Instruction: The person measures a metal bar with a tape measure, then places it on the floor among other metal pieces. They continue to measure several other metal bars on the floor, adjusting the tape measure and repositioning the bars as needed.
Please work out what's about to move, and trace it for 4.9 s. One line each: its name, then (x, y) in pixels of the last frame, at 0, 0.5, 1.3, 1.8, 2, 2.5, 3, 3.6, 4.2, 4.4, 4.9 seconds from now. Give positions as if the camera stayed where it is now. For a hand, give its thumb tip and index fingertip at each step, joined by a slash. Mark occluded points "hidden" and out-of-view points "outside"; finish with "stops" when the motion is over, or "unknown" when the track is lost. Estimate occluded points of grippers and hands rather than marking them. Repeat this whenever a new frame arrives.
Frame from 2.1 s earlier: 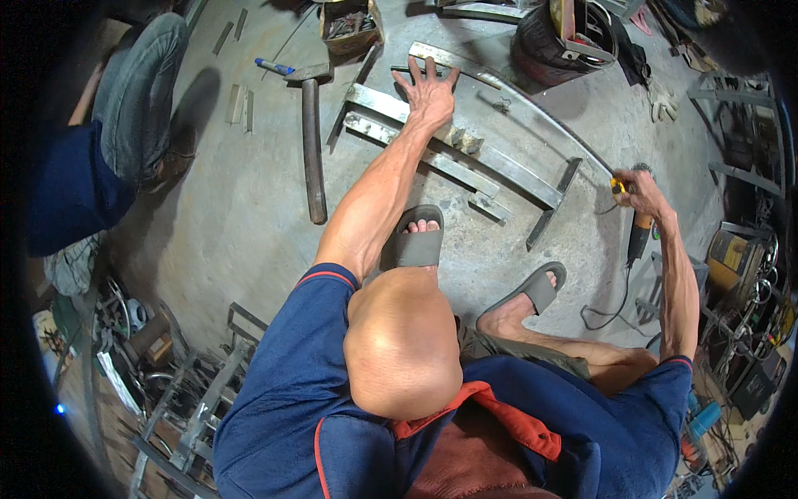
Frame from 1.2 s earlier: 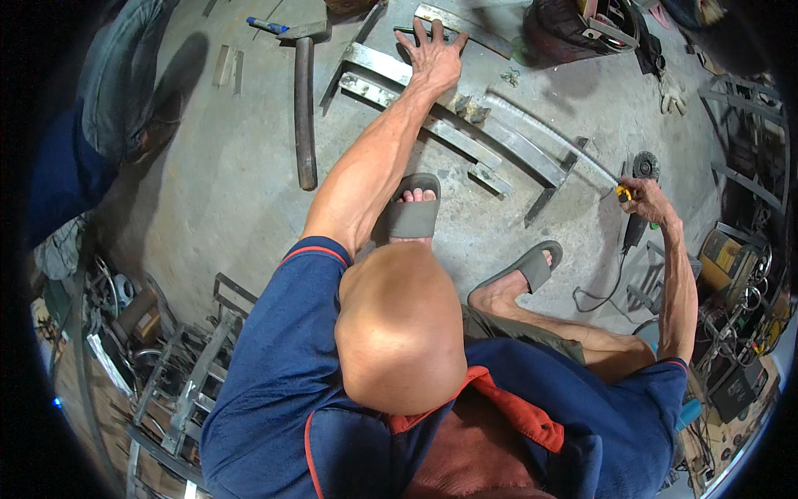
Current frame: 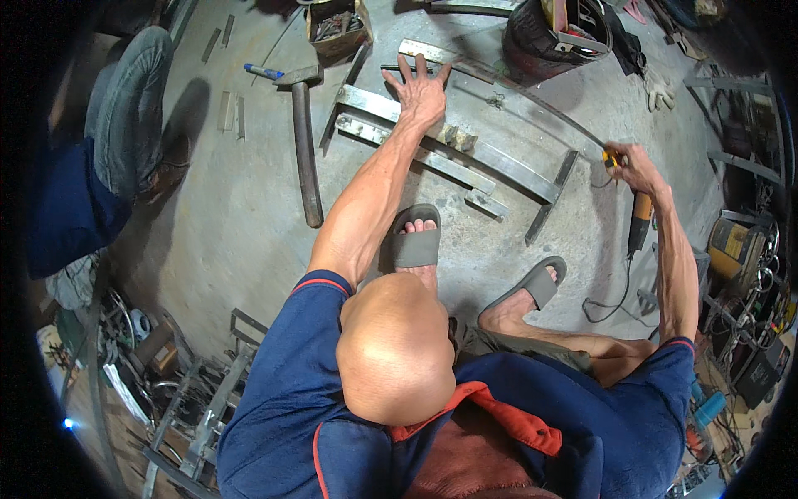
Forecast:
yellow tape measure: (612, 158) (583, 122) (579, 125) (574, 124) (571, 119) (572, 116) (576, 115) (579, 114) (579, 109) (581, 112) (604, 141)
right hand: (615, 171)/(608, 148) (591, 134)/(579, 114) (583, 136)/(577, 120) (580, 134)/(572, 115) (577, 130)/(570, 112) (575, 129)/(570, 113) (578, 129)/(573, 111) (579, 128)/(573, 109) (582, 122)/(576, 107) (584, 124)/(579, 108) (607, 150)/(601, 132)

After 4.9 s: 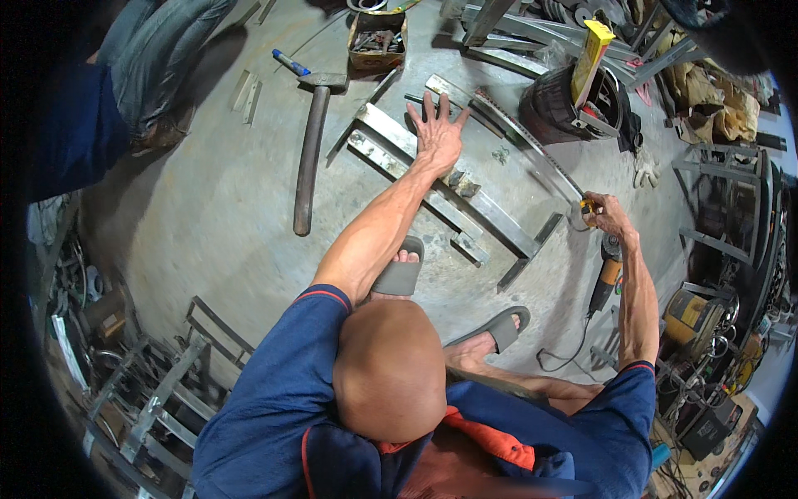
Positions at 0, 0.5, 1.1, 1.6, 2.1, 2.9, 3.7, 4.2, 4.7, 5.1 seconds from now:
yellow tape measure: (587, 208) (583, 210) (565, 183) (558, 184) (559, 182) (568, 175) (562, 192) (562, 187) stops
right hand: (588, 217)/(586, 200) (585, 221)/(581, 204) (565, 195)/(564, 181) (559, 195)/(563, 188) (559, 190)/(563, 187) (571, 189)/(566, 172) (564, 201)/(561, 182) stops

